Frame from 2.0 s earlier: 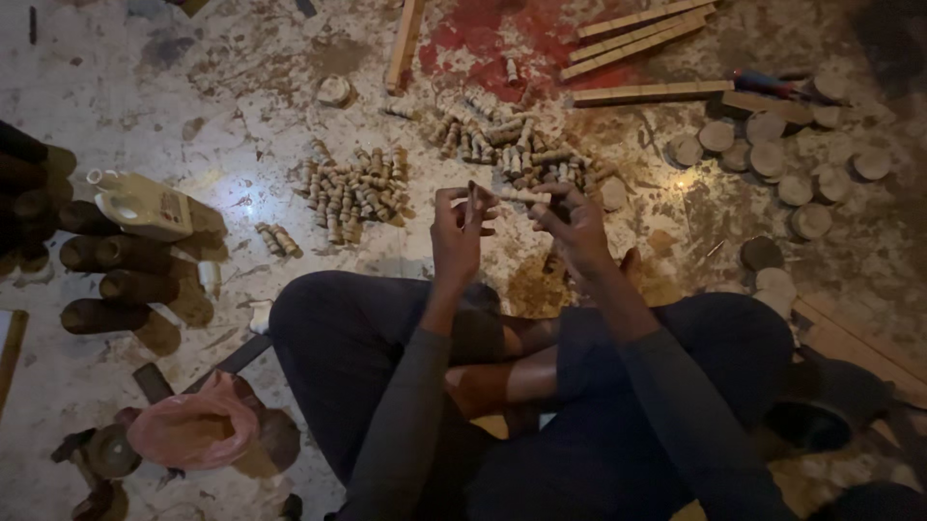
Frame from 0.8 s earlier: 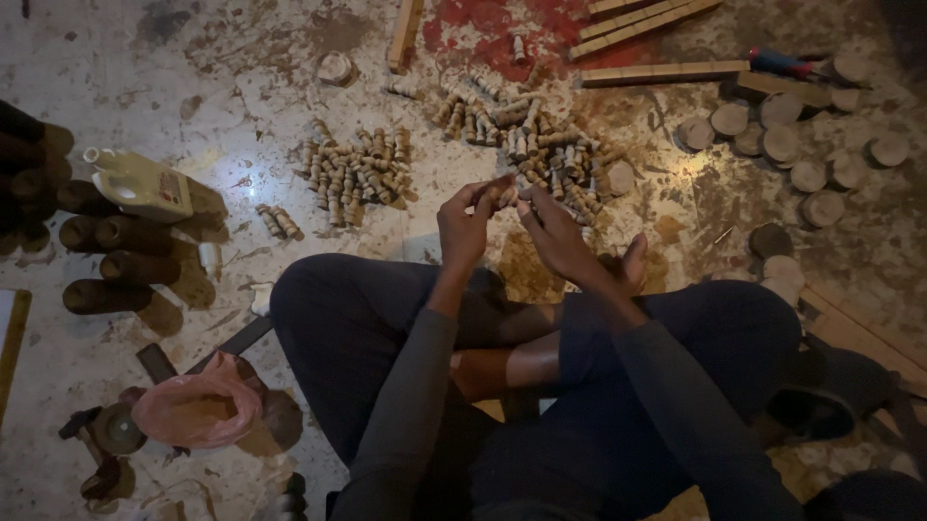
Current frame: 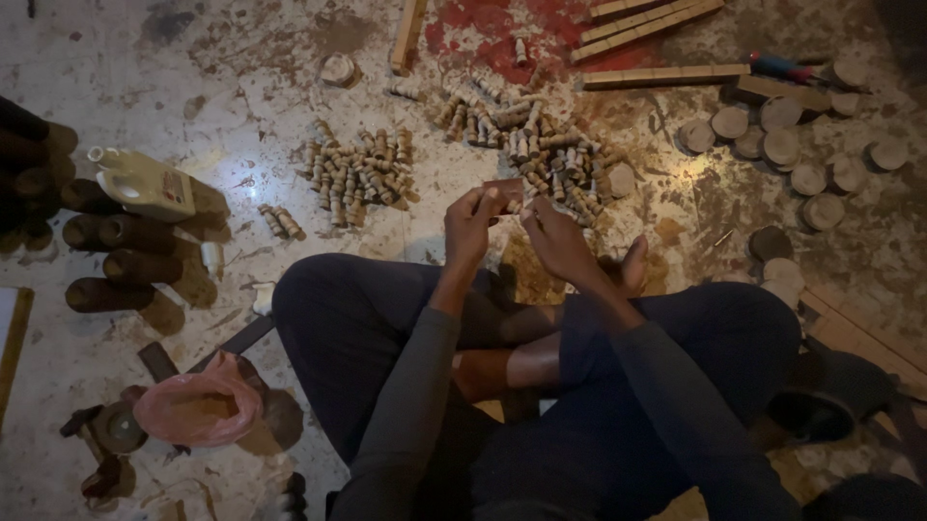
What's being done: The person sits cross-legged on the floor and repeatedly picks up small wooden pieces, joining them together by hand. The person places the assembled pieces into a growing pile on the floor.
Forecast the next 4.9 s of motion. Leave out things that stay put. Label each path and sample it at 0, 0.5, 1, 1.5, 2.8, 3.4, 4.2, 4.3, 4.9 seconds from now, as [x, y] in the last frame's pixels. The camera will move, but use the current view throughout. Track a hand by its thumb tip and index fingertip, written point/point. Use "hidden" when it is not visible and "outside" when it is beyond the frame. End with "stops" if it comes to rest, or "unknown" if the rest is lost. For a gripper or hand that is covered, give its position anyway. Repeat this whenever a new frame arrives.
small turned wooden piece: [526, 203] [521, 208] [529, 203] [533, 209] [511, 217] [509, 219] [510, 210] [511, 210] [506, 216]
folded brown sandpaper: [504, 194] [509, 195] [514, 197] [517, 204] [489, 189] [479, 188] [484, 183] [486, 183] [500, 211]
left hand: [494, 188]/[503, 196] [506, 199]/[515, 184] [513, 202]/[521, 181] [510, 193]/[519, 195] [489, 188]/[506, 200] [480, 186]/[495, 194] [486, 182]/[500, 196] [487, 184]/[499, 190] [495, 183]/[515, 201]
right hand: [524, 210]/[530, 221] [525, 208]/[527, 208] [533, 195]/[527, 213] [539, 200]/[541, 217] [507, 226]/[518, 218] [507, 222]/[514, 216] [510, 216]/[511, 206] [511, 209]/[509, 224] [515, 227]/[510, 212]

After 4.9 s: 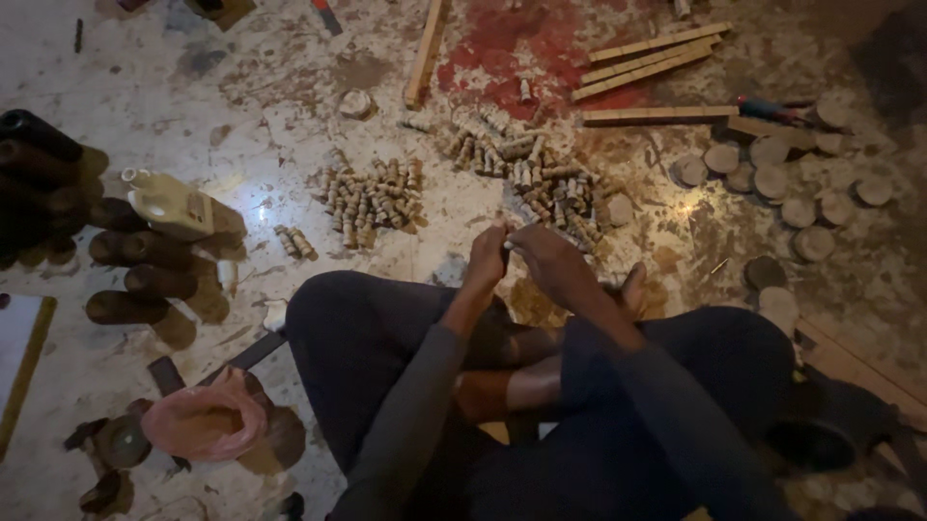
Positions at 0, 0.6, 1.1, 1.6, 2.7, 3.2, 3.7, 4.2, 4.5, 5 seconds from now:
small turned wooden piece: [510, 242] [527, 219] [526, 217] [519, 221] [534, 227] [536, 224] [529, 235] [522, 236] stops
folded brown sandpaper: [504, 237] [491, 222] [482, 213] [488, 209] [511, 210] [512, 211] [516, 217] [510, 222] [502, 210] [496, 217]
left hand: [500, 210]/[519, 228] [473, 205]/[506, 205] [490, 212]/[491, 212] [488, 211]/[491, 212] [509, 220]/[512, 204] [510, 220]/[513, 221] [511, 215]/[515, 202] [500, 216]/[518, 220] [492, 210]/[507, 211] [491, 215]/[510, 221]
right hand: [519, 252]/[514, 238] [533, 222]/[529, 213] [533, 221]/[530, 215] [530, 225]/[523, 219] [521, 226]/[526, 237] [539, 213]/[523, 231] [529, 225]/[522, 248] [520, 241]/[526, 228] [532, 229]/[523, 248] [521, 244]/[530, 239]

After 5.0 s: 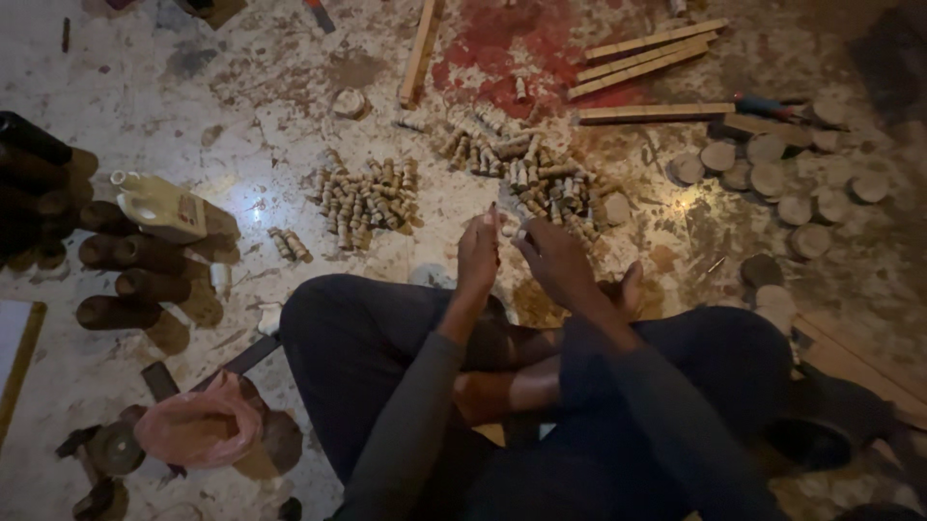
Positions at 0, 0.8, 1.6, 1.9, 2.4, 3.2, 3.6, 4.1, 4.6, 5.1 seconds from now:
small turned wooden piece: [514, 234] [523, 229] [529, 215] [531, 224] [527, 223] [531, 224] [524, 233] stops
folded brown sandpaper: [492, 217] [503, 217] [477, 199] [482, 210] [486, 213] [517, 216] [508, 221] [510, 220] [504, 217] [501, 216]
left hand: [487, 215]/[506, 221] [494, 217]/[502, 211] [479, 205]/[484, 190] [478, 207]/[494, 202] [490, 215]/[492, 212] [518, 229]/[523, 207] [508, 224]/[511, 215] [508, 220]/[515, 217] [500, 219]/[510, 213] [500, 223]/[509, 215]
right hand: [517, 244]/[526, 239] [524, 228]/[518, 232] [533, 223]/[538, 211] [536, 222]/[535, 206] [524, 232]/[531, 222] [529, 231]/[528, 246] [520, 234]/[523, 247] [525, 232]/[525, 230] [519, 241]/[524, 235] [520, 241]/[520, 238]

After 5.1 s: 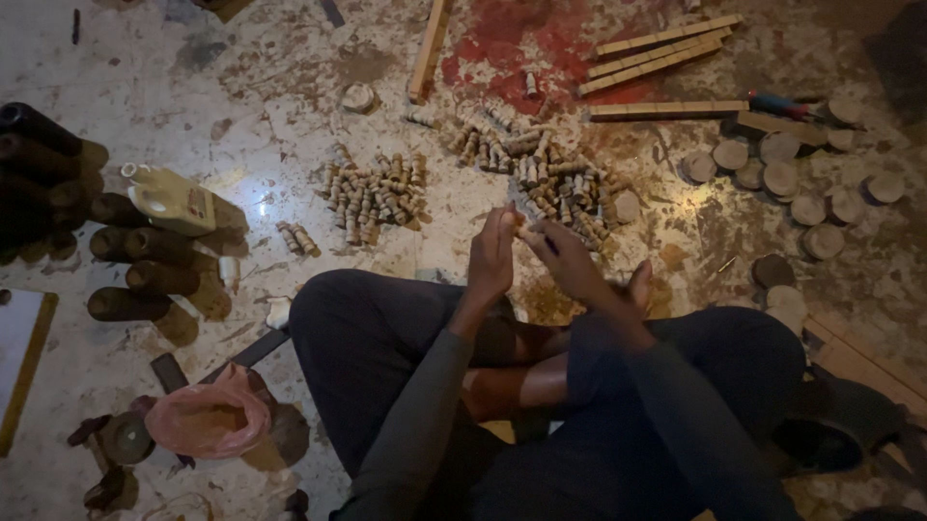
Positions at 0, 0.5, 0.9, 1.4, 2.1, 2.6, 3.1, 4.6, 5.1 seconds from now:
right hand: [529, 238]/[528, 235] [529, 239]/[520, 238] [528, 226]/[523, 247] [532, 224]/[520, 234] [526, 238]/[526, 237] [529, 233]/[521, 239] [531, 231]/[523, 237] [529, 233]/[527, 218] [532, 235]/[523, 253]

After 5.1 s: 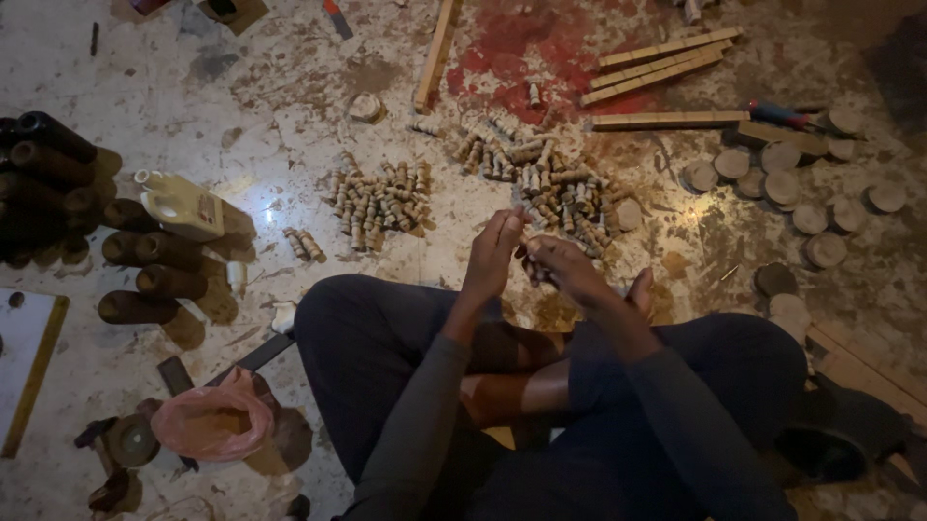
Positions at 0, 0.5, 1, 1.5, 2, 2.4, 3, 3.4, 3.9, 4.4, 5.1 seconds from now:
small turned wooden piece: [529, 243] [528, 236] [528, 223] [521, 238] [519, 226] [521, 228] stops
folded brown sandpaper: [521, 219] [514, 218] [504, 212] [507, 233] [495, 227] [504, 227] [512, 219] [511, 222] [502, 225] [511, 218] [504, 228]
left hand: [513, 216]/[528, 220] [509, 220]/[518, 214] [498, 217]/[512, 207] [498, 218]/[520, 228] [484, 210]/[516, 210] [495, 212]/[524, 216] [503, 218]/[519, 217] [504, 218]/[523, 228] [491, 212]/[524, 216] [511, 213]/[526, 226] [496, 210]/[525, 218]
right hand: [535, 242]/[526, 260] [534, 235]/[530, 251] [536, 231]/[529, 239] [527, 251]/[532, 240] [527, 242]/[525, 226] [530, 242]/[531, 226] [531, 246]/[523, 244] [533, 252]/[533, 236] stops

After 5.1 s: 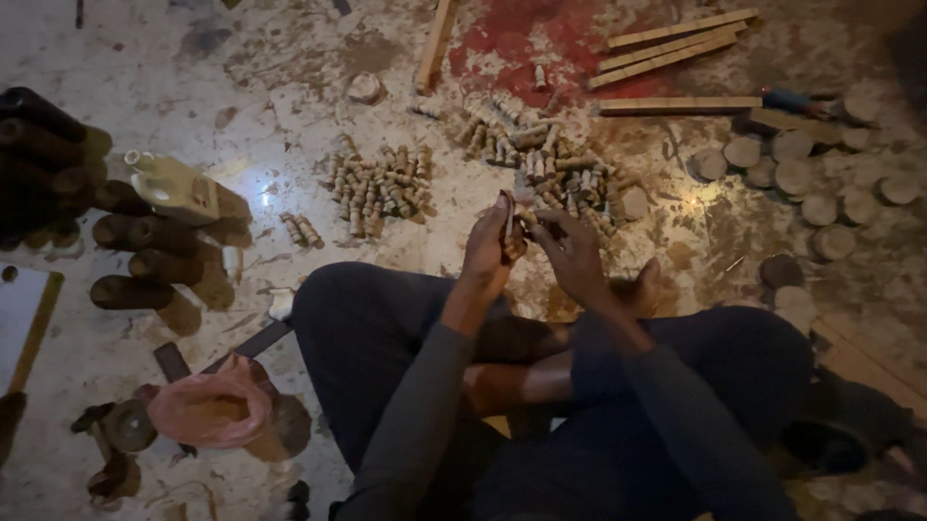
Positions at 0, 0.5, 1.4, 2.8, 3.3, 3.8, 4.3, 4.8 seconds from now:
folded brown sandpaper: [507, 216] [519, 217] [525, 211] [517, 206] [521, 214] [518, 221] [518, 218] [523, 208]
left hand: [499, 197]/[528, 205] [515, 203]/[537, 207] [517, 206]/[540, 214] [512, 204]/[532, 209] [516, 210]/[536, 219] [508, 200]/[540, 211] [503, 206]/[536, 212] [524, 210]/[534, 204]
right hand: [535, 227]/[536, 219] [547, 234]/[535, 240] [546, 230]/[542, 242] [537, 225]/[534, 239] [542, 239]/[544, 226] [542, 228]/[539, 215] [545, 227]/[543, 208] [538, 233]/[531, 224]

